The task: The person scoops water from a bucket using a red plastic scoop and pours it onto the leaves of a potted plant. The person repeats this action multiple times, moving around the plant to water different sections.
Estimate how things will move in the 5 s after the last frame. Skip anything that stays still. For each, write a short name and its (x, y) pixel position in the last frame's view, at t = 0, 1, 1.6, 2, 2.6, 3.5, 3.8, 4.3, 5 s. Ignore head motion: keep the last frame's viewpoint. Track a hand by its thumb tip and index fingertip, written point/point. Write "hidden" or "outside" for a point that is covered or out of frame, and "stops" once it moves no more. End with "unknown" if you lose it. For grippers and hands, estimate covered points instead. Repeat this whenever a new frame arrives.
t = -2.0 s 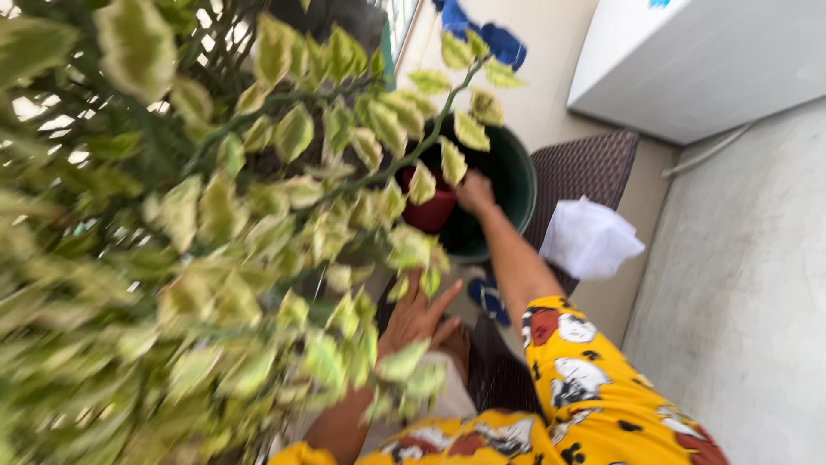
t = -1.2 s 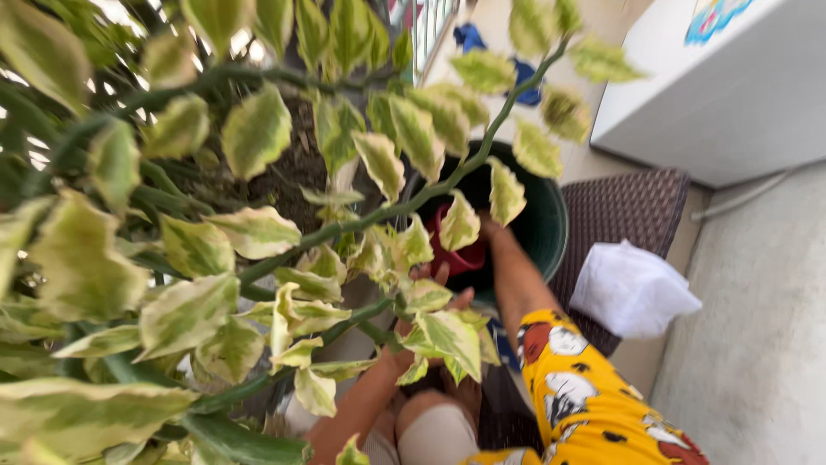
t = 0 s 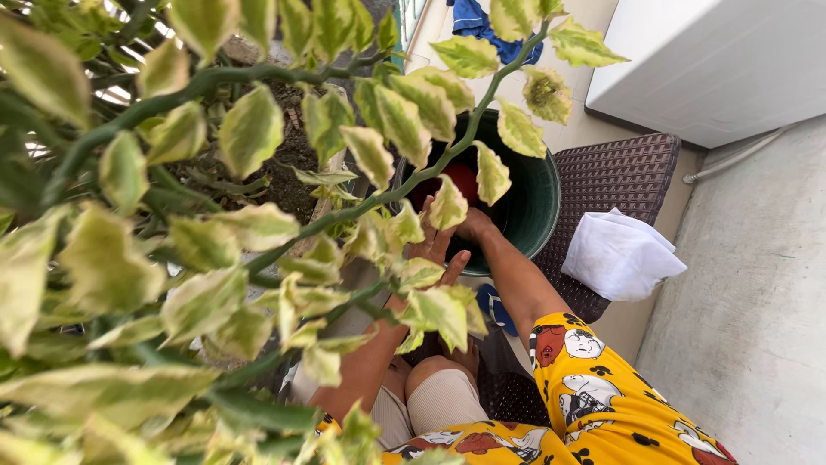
red plastic scoop: (452, 189) (481, 234) (616, 350) outside hidden hidden hidden hidden hidden
left hand: (467, 249)/(455, 212) (502, 376)/(476, 303) outside unknown
right hand: (442, 213)/(443, 207) (479, 279)/(477, 282) (594, 425)/(589, 416) outside unknown

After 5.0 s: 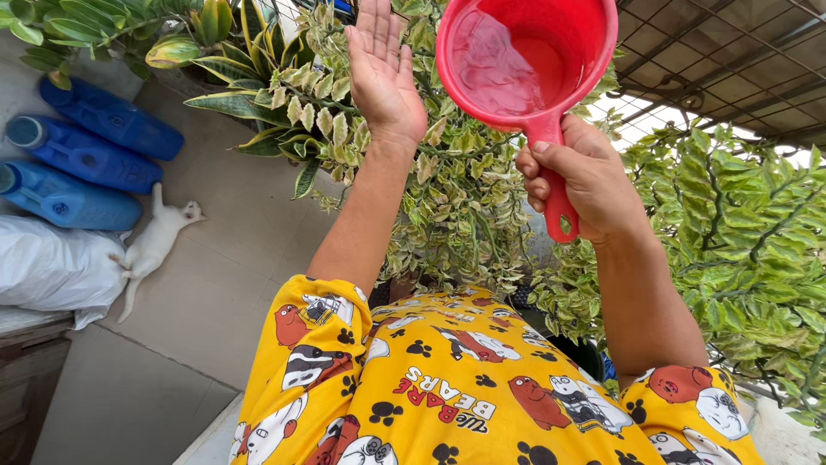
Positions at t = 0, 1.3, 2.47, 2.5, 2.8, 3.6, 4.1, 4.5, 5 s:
red plastic scoop: (528, 54) (533, 16) (540, 9) (539, 10) (525, 7) outside outside outside outside
left hand: (345, 35)/outside (328, 33)/outside (335, 6)/outside (335, 6)/outside (336, 1)/outside outside outside outside outside
right hand: (537, 146)/(529, 129) (537, 101)/(534, 91) (537, 100)/(533, 90) (537, 100)/(532, 90) (524, 99)/(522, 89) (486, 76)/(481, 61) (461, 69)/(454, 54) (451, 57)/(448, 43) (480, 46)/(476, 32)

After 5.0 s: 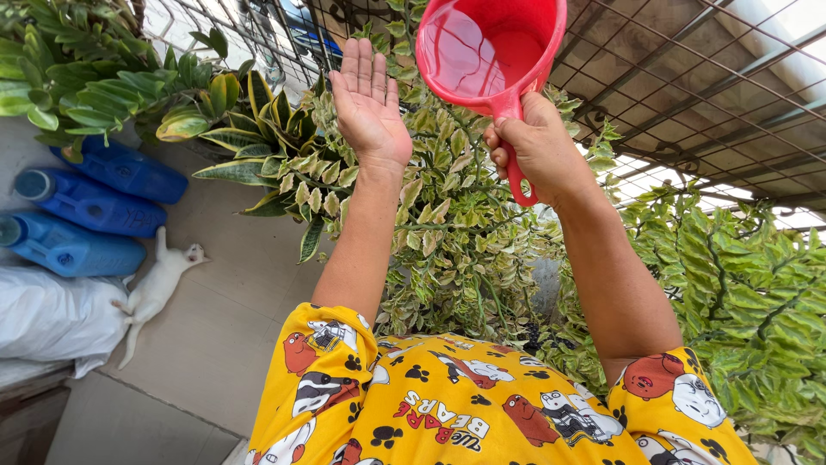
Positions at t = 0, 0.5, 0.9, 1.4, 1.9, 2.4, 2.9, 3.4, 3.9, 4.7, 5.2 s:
red plastic scoop: (492, 45) (549, 47) (594, 58) (642, 67) (679, 90) (708, 109) (678, 105) (608, 82) (560, 76) (463, 75) (404, 85)
left hand: (330, 75)/(351, 41) (362, 71)/(383, 39) (387, 70)/(410, 41) (420, 60)/(445, 31) (439, 63)/(466, 36) (456, 67)/(483, 41) (440, 71)/(465, 42) (391, 73)/(413, 43) (352, 79)/(372, 46) (279, 104)/(295, 69) (245, 120)/(260, 82)
right hand: (498, 120)/(494, 108) (542, 126)/(541, 116) (577, 141)/(579, 130) (614, 151)/(616, 139) (646, 167)/(646, 155) (670, 181)/(673, 176) (649, 177)/(648, 169) (593, 157)/(591, 146) (554, 145)/(551, 135) (474, 148)/(469, 129) (427, 158)/(419, 138)

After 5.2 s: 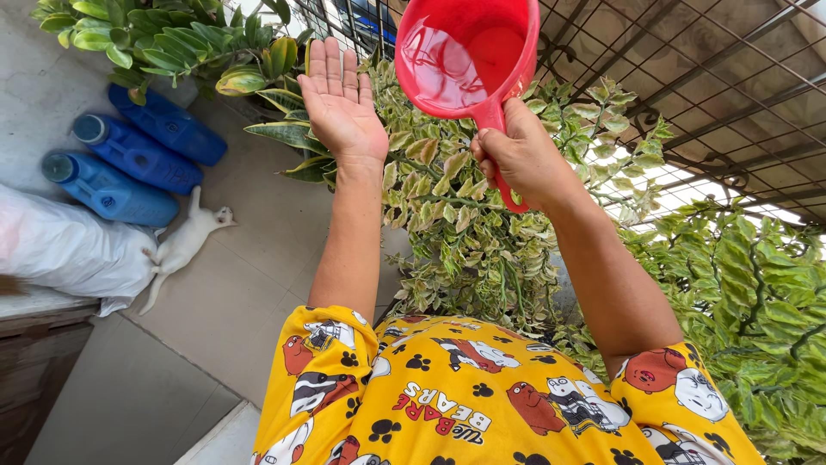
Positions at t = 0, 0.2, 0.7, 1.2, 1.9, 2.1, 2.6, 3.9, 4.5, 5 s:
red plastic scoop: (467, 54) (456, 58) (474, 75) (562, 83) (721, 120) (767, 140) outside (797, 227) (655, 151) (563, 116)
left hand: (299, 79)/(316, 42) (296, 82)/(315, 44) (322, 79)/(342, 44) (386, 66)/(408, 33) (495, 61)/(526, 32) (531, 63)/(563, 36) (577, 70)/(615, 44) (596, 105)/(633, 82) (466, 87)/(495, 58) (388, 89)/(412, 54)
right hand: (481, 132)/(475, 111) (472, 133)/(466, 120) (489, 155)/(481, 136) (561, 165)/(555, 145) (686, 202)/(685, 185) (722, 218)/(721, 207) (771, 261)/(775, 246) (751, 303)/(751, 288) (641, 231)/(639, 214) (567, 191)/(562, 178)

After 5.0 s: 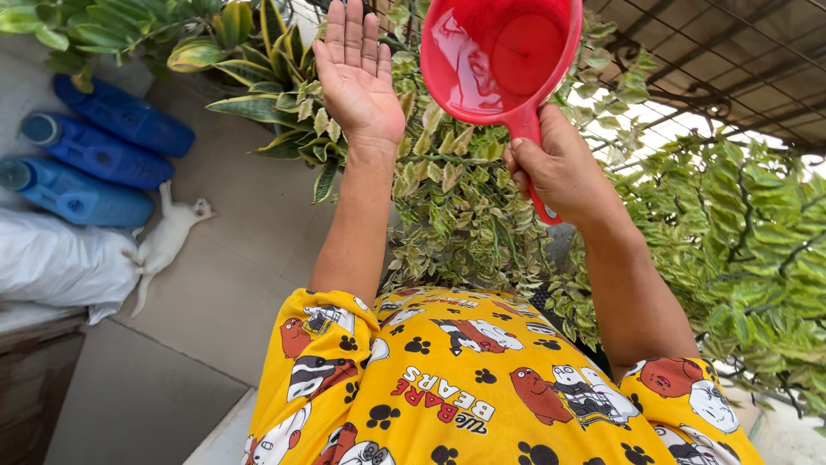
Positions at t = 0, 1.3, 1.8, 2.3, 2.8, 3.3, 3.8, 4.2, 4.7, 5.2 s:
red plastic scoop: (501, 54) (428, 70) (466, 78) (527, 89) (594, 107) (665, 129) (689, 155) (706, 163) (698, 126) (681, 85)
left hand: (315, 47)/(336, 3) (269, 72)/(287, 29) (300, 62)/(320, 21) (346, 55)/(367, 16) (400, 50)/(426, 15) (460, 50)/(491, 18) (495, 56)/(528, 27) (517, 52)/(551, 24) (493, 36)/(527, 8) (456, 15)/outside
right hand: (513, 138)/(508, 125) (460, 153)/(456, 140) (491, 163)/(488, 152) (538, 173)/(536, 163) (590, 193)/(588, 179) (642, 220)/(641, 206) (660, 240)/(659, 232) (670, 249)/(669, 242) (661, 217)/(663, 204) (645, 181)/(647, 167)

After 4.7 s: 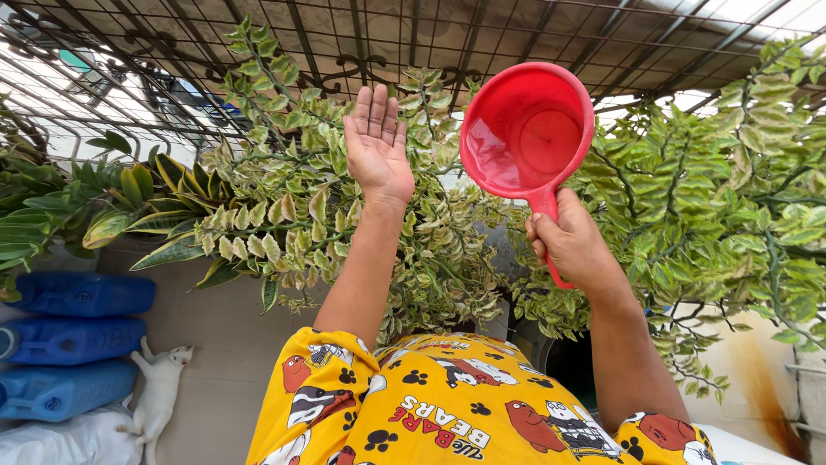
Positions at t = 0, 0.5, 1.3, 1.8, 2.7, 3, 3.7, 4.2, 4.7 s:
red plastic scoop: (527, 137) (497, 111) (392, 74) (321, 81) (255, 124) (250, 140) (271, 167) (311, 178) (374, 183)
left hand: (345, 119)/(366, 89) (309, 112)/(328, 81) (239, 106)/(256, 71) (187, 133)/(199, 95) (148, 169)/(157, 131) (145, 188)/(154, 150) (162, 206)/(171, 169) (199, 205)/(208, 171) (247, 188)/(260, 156)
right hand: (533, 216)/(533, 205) (506, 192)/(505, 180) (417, 152)/(415, 140) (357, 153)/(354, 139) (307, 190)/(306, 178) (304, 206)/(307, 193) (324, 231)/(331, 223) (359, 243)/(361, 234) (414, 251)/(418, 244)

